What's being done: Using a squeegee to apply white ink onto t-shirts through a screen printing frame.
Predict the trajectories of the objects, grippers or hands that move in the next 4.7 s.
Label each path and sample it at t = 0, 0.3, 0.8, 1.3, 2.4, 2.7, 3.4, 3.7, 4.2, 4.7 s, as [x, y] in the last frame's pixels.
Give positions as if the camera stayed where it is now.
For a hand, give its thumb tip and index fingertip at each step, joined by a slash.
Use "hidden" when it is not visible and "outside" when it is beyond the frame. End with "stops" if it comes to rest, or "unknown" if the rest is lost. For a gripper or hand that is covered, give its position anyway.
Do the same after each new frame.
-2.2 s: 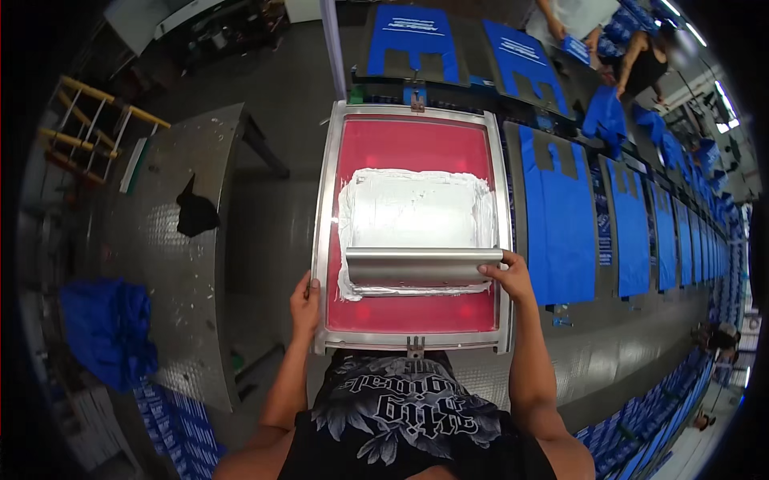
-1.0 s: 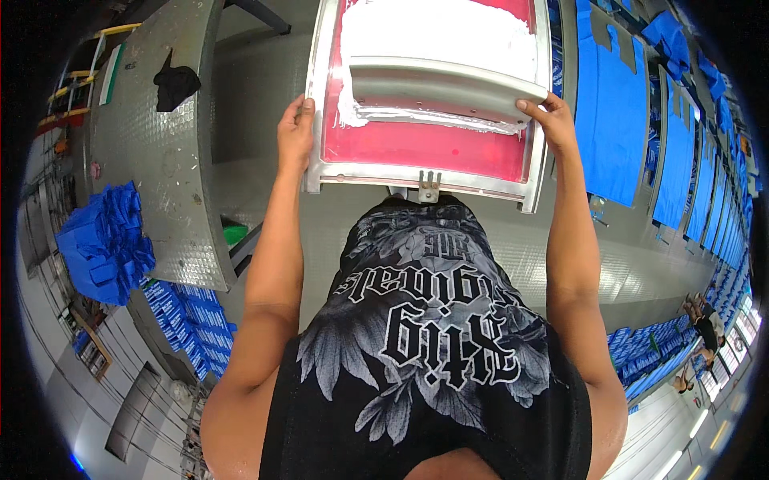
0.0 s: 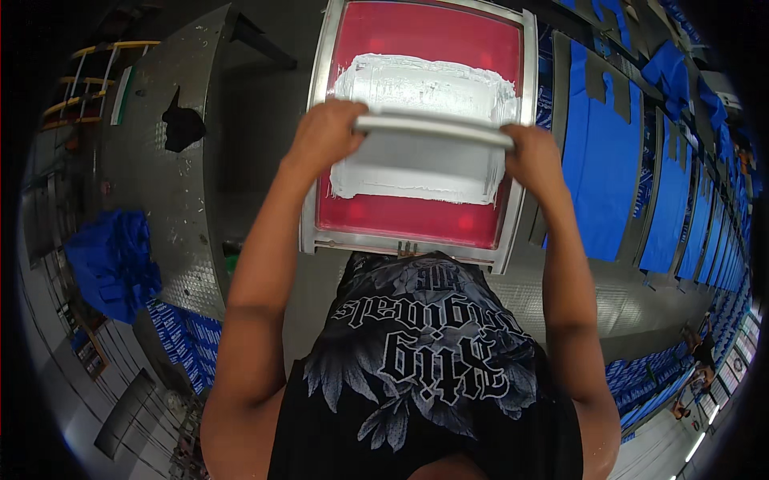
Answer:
aluminum printing frame with red screen: [421, 120] [421, 120] [421, 120] [421, 120] [417, 115] [426, 118] [421, 118] [430, 122] [570, 164] [597, 173]
metal squeegee: [433, 132] [422, 178] [435, 87] [435, 82] [417, 57] [420, 50] [415, 186] [420, 145] [568, 191] [591, 190]
left hand: [360, 130]/[364, 113] [352, 191]/[359, 166] [374, 100]/[372, 81] [382, 85]/[374, 71] [404, 269]/[399, 275] [419, 267]/[416, 286] [404, 251]/[391, 268] [289, 165]/[285, 165] [458, 190]/[447, 175] [515, 201]/[501, 189]
right hand: [515, 151]/[504, 131] [496, 194]/[487, 178] [513, 118]/[499, 101] [509, 101]/[497, 85] [497, 76]/[479, 54] [487, 62]/[466, 43] [498, 199]/[500, 177] [487, 161]/[489, 151] [618, 221]/[618, 211] [635, 209]/[633, 200]

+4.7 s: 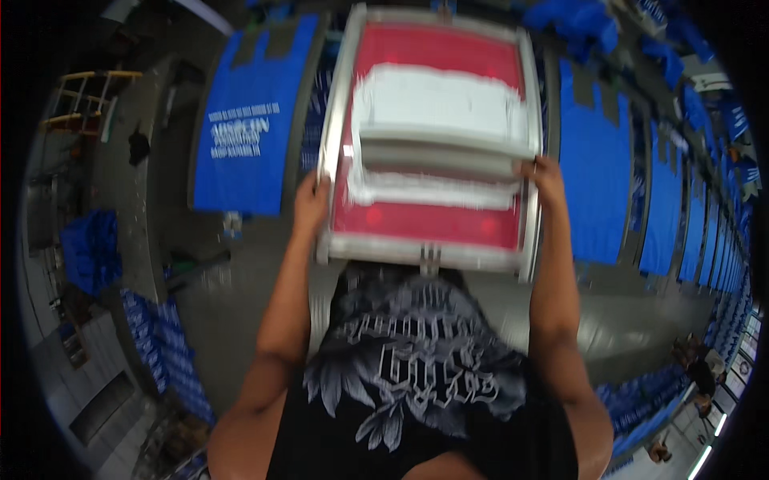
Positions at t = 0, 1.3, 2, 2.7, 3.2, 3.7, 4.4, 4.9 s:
metal squeegee: [445, 156] [439, 129] [436, 189] [441, 140] [441, 64] [433, 71] [435, 186] [453, 159]
left hand: [324, 176]/[321, 169] [378, 141]/[389, 120] [365, 190]/[377, 172] [379, 157]/[383, 142] [388, 108]/[369, 93] [428, 271]/[422, 287] [421, 261]/[408, 279] [331, 180]/[332, 178]
right hand: [518, 166]/[520, 159] [500, 146]/[490, 132] [508, 202]/[497, 187] [506, 177]/[494, 158] [516, 86]/[501, 68] [493, 88]/[476, 71] [510, 206]/[508, 187] [525, 178]/[523, 171]

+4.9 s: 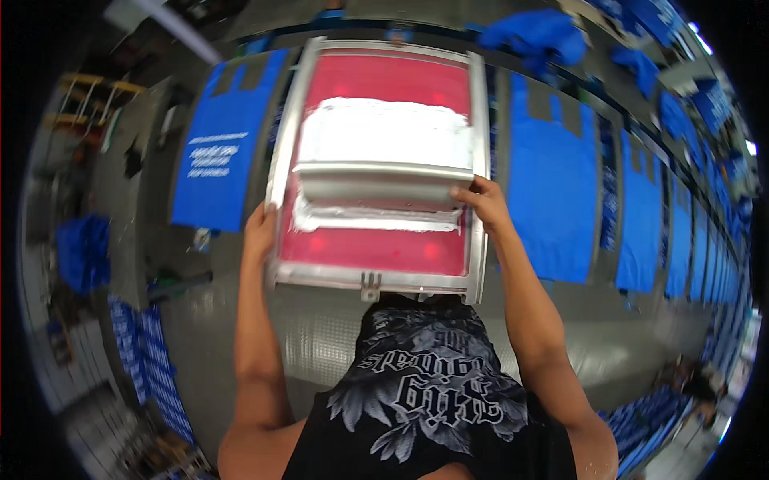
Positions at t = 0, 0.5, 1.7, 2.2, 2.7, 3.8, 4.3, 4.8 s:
aluminum printing frame with red screen: [383, 160] [527, 194] [527, 189] stops
metal squeegee: [382, 182] [541, 223] [533, 247] [537, 185] [539, 176] [540, 185] [538, 135] [537, 141]
left hand: [273, 206]/[277, 205] [446, 227]/[433, 217] [493, 243]/[485, 218] [495, 189]/[502, 174] [503, 177]/[500, 162] [502, 185]/[499, 170] [522, 231]/[506, 226] [537, 310]/[530, 325]
right hand: [456, 195]/[458, 188] [591, 241]/[589, 230] [588, 257]/[584, 242] [578, 204]/[573, 190] [584, 193]/[575, 181] [582, 206]/[573, 194] [585, 157]/[574, 138] [581, 165]/[565, 146]

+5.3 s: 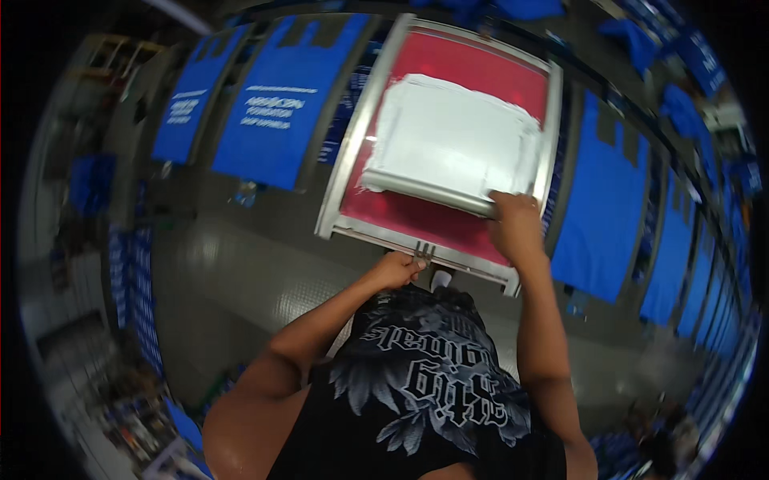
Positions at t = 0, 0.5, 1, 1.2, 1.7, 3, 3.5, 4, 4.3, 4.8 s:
metal squeegee: [433, 193] [441, 168] [465, 175] [462, 178] [459, 163] [452, 190] [467, 123] [472, 110] [449, 201] [468, 80]
left hand: [425, 263]/[413, 279] [335, 155]/[328, 155] [351, 151]/[353, 150] [354, 159]/[355, 157] [355, 150]/[353, 150] [387, 186]/[399, 167] [412, 129]/[412, 117] [424, 109]/[420, 99] [392, 189]/[405, 172] [418, 97]/[404, 77]
right hand: [498, 222]/[495, 199] [514, 197]/[514, 187] [531, 208]/[535, 186] [529, 205]/[533, 185] [527, 185]/[530, 169] [515, 216]/[506, 197] [530, 159]/[519, 143] [530, 142]/[519, 131] [511, 222]/[503, 206] [535, 109]/[524, 93]

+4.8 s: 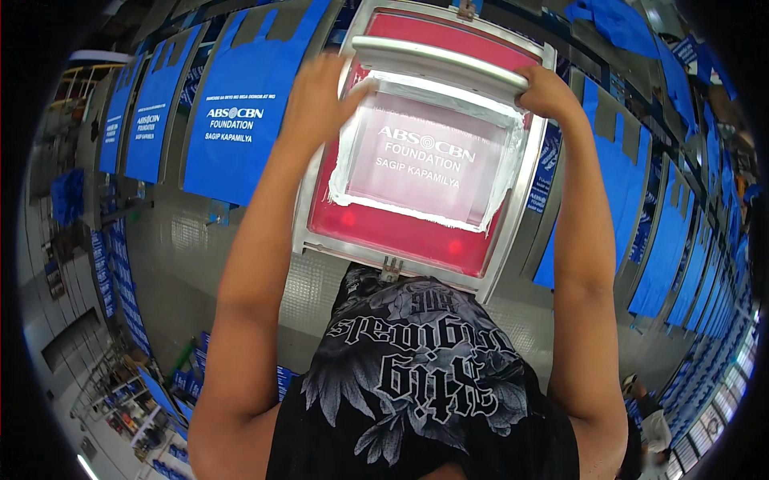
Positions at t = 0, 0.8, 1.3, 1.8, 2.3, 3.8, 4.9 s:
aluminum printing frame with red screen: [430, 137] [430, 139] [429, 144] [456, 159] [592, 217] [557, 182] [555, 181]
metal squeegee: [439, 64] [392, 208] [423, 183] [470, 188] [608, 247] [565, 218] [558, 272]
left hand: [370, 98]/[353, 74] [400, 283]/[394, 301] [390, 257]/[371, 264] [335, 190]/[331, 178] [529, 246]/[516, 225] [453, 217]/[436, 202] [513, 257]/[523, 237]
right hand: [522, 101]/[510, 78] [460, 231]/[446, 209] [489, 220]/[496, 201] [541, 220]/[543, 204] [647, 282]/[649, 267] [610, 248]/[610, 232] [594, 289]/[596, 273]

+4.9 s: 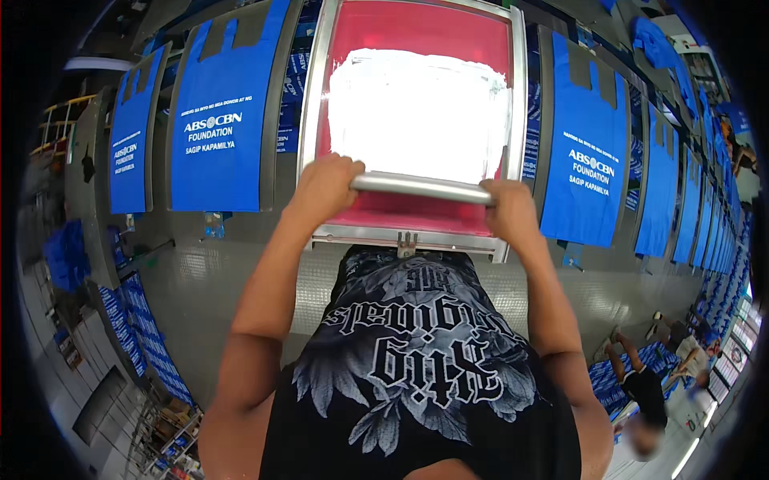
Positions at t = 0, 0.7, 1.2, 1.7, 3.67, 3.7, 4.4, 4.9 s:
aluminum printing frame with red screen: [416, 116] [416, 116] [416, 116] [416, 116] [413, 118] [420, 116] [515, 145] [628, 215]
metal squeegee: [422, 188] [415, 190] [414, 197] [414, 201] [412, 164] [415, 161] [526, 188] [635, 245]
left hand: [356, 183]/[358, 162] [344, 193]/[351, 171] [343, 189]/[353, 170] [343, 197]/[351, 177] [388, 240]/[376, 249] [375, 231]/[366, 236] [368, 168]/[360, 158] [586, 210]/[575, 195]
right hand: [494, 202]/[486, 183] [491, 195]/[478, 176] [492, 199]/[476, 182] [490, 207]/[476, 187] [490, 183]/[491, 163] [490, 181]/[490, 161] [576, 221]/[576, 204] [652, 278]/[653, 268]

